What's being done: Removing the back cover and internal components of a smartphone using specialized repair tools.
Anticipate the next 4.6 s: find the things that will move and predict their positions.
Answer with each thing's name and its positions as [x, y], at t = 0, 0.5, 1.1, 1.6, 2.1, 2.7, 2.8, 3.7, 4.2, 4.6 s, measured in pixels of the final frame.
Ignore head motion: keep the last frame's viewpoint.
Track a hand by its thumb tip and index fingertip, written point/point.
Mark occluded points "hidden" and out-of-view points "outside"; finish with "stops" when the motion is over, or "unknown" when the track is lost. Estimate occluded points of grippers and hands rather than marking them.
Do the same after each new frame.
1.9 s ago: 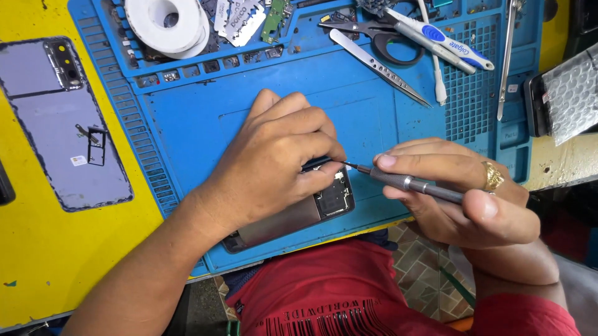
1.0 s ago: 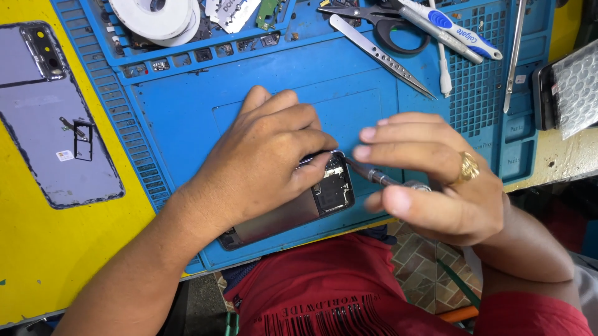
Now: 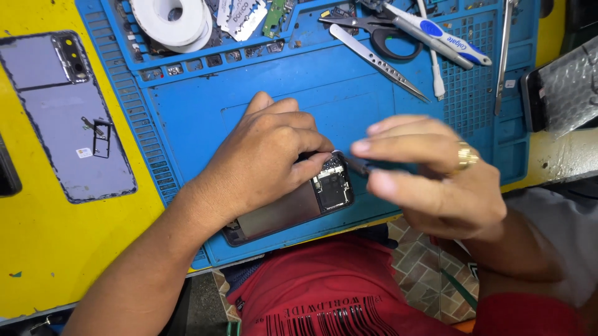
gray precision screwdriver: [361, 167] [374, 165] [388, 162] [414, 114] [416, 114] [426, 119] [427, 122] [415, 182] [374, 256] [364, 246]
opened smartphone with exposed internals: [286, 201] [285, 208] [290, 201] [290, 201] [290, 201] [290, 201] [290, 201] [304, 194] [293, 189] [296, 192]
small metal bracket: [93, 126] [93, 126] [93, 126] [93, 126] [88, 144] [83, 165] hidden hidden hidden [330, 187]
left hand: [332, 159]/[333, 154] [326, 161]/[326, 162] [298, 142]/[293, 137] [59, 158]/[63, 148] [89, 146]/[87, 134] [60, 160]/[52, 160] [44, 157]/[63, 125] [330, 154]/[349, 140] [335, 192]/[339, 193] [309, 194]/[313, 184]
right hand: [386, 184]/[367, 177] [388, 187]/[372, 168] [387, 168]/[381, 154] [438, 101]/[422, 98] [437, 99]/[426, 98] [447, 105]/[499, 79] [443, 108]/[497, 82] [374, 174]/[396, 147] [357, 214]/[340, 203] [353, 202]/[338, 194]

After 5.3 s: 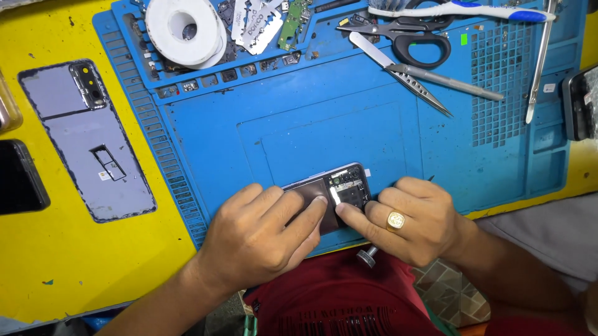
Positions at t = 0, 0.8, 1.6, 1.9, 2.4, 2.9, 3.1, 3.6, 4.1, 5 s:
gray precision screwdriver: [369, 254] [379, 246] [436, 188] [454, 170] [434, 219] [400, 248] [395, 246] [386, 245] [377, 252] [366, 250]
opened smartphone with exposed internals: [308, 203] [311, 203] [301, 214] [301, 214] [301, 214] [306, 209] [304, 210] [305, 209] [305, 210] [304, 215]
left hand: [320, 210]/[319, 204] [329, 205]/[327, 195] [116, 205]/[103, 197] [118, 192]/[122, 191] [225, 195]/[205, 189] [333, 209]/[332, 208] [335, 210]/[332, 208] [333, 212]/[339, 209] [329, 211]/[341, 209] [338, 199]/[340, 193]
right hand: [358, 206]/[341, 205] [368, 199]/[349, 196] unknown

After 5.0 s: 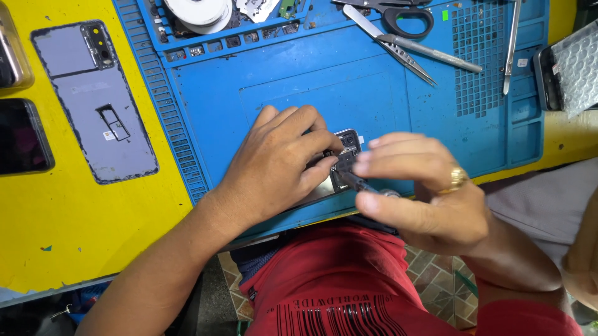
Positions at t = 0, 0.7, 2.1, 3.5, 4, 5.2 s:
gray precision screwdriver: [363, 185] [357, 185] [228, 192] [218, 195] [205, 197] [205, 190]
opened smartphone with exposed internals: [303, 175] [291, 188] [273, 190] [264, 189] [264, 189] [253, 192]
left hand: [336, 158]/[337, 151] [152, 124]/[144, 118] [227, 178]/[225, 175] [223, 178]/[232, 176] [227, 177]/[228, 175] [226, 178]/[224, 180]
right hand: [363, 204]/[363, 195] [377, 188]/[381, 183] [246, 189]/[227, 188] [213, 217]/[192, 206] [203, 219]/[178, 209] [216, 196]/[173, 198]

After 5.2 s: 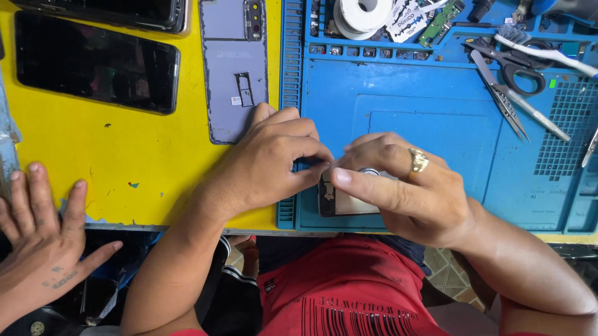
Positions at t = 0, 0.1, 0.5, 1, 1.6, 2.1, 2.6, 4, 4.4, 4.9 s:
gray precision screwdriver: [363, 172] [367, 172] [363, 175] [362, 177] [374, 173] [389, 187] [384, 235] [356, 252] [354, 249] [367, 250]
opened smartphone with exposed internals: [379, 187] [380, 187] [383, 187] [382, 194] [390, 205] [390, 205] [384, 200] stops
left hand: [332, 168]/[325, 169] [330, 166]/[326, 166] [332, 169]/[328, 167] [331, 170]/[327, 167] [251, 77]/[251, 82] [282, 113]/[274, 119] [334, 201]/[334, 202] [310, 186]/[310, 185] [240, 114]/[240, 114] [239, 87]/[232, 104]
right hand: [362, 180]/[340, 171] [344, 193]/[340, 175] [352, 191]/[335, 177] [365, 182]/[337, 181] [361, 178]/[350, 170] [372, 192]/[367, 185] [374, 241]/[393, 250] [360, 271]/[345, 267] [367, 267]/[350, 260] [361, 262]/[342, 257]

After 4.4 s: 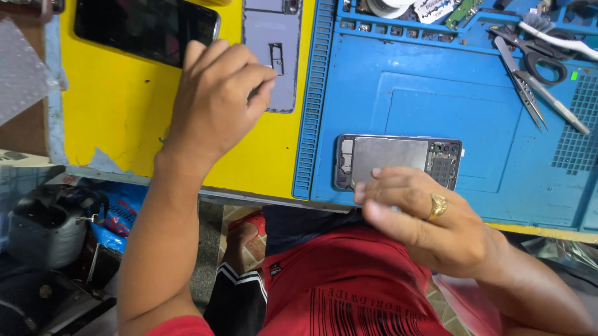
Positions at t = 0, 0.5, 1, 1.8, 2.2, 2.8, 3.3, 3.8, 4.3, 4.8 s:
gray precision screwdriver: [372, 200] [384, 202] [377, 206] [377, 131] [376, 138] [390, 120] [381, 122] [391, 116] [386, 144] [381, 157]
opened smartphone with exposed internals: [398, 164] [398, 164] [398, 164] [393, 151] [393, 150] [396, 151] stops
left hand: [271, 81]/[271, 80] [272, 56]/[264, 72] [281, 59]/[273, 66] [347, 139]/[343, 137] [340, 138]/[346, 138] [274, 51]/[271, 58] [277, 56]/[273, 62] [300, 64]/[287, 70] [344, 147]/[338, 144] [343, 153]/[339, 151]
right hand: [383, 219]/[368, 206] [376, 216]/[361, 205] [378, 224]/[357, 212] [397, 140]/[380, 125] [360, 154]/[362, 136] [365, 129]/[368, 112] [362, 133]/[356, 119] [372, 130]/[367, 110] [386, 149]/[404, 132] [391, 161]/[403, 151]

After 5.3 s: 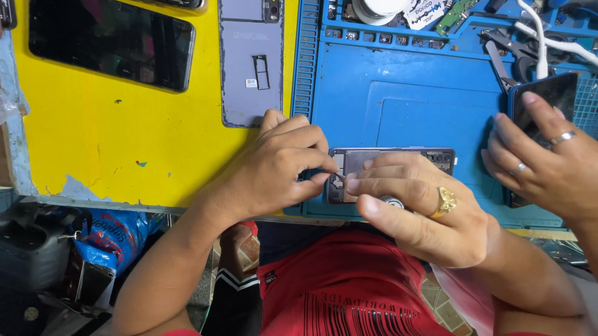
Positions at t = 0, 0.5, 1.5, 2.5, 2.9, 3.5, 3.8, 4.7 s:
gray precision screwdriver: [374, 194] [361, 191] [362, 193] [542, 206] [516, 231] [531, 227] [542, 224] [512, 229]
opened smartphone with exposed internals: [392, 175] [391, 175] [394, 177] [394, 177] [395, 173] [408, 173] [411, 173] [400, 172]
left hand: [332, 175]/[332, 173] [321, 169]/[330, 167] [249, 59]/[244, 66] [371, 158]/[360, 158] [435, 200]/[429, 200] [443, 184]/[442, 186] [448, 178]/[448, 182] [435, 189]/[440, 190]
right hand: [374, 214]/[366, 198] [365, 212]/[349, 202] [366, 203]/[342, 198] [532, 211]/[590, 211] [500, 235]/[553, 248] [521, 245]/[548, 245] [549, 245]/[572, 246] [507, 250]/[526, 248]

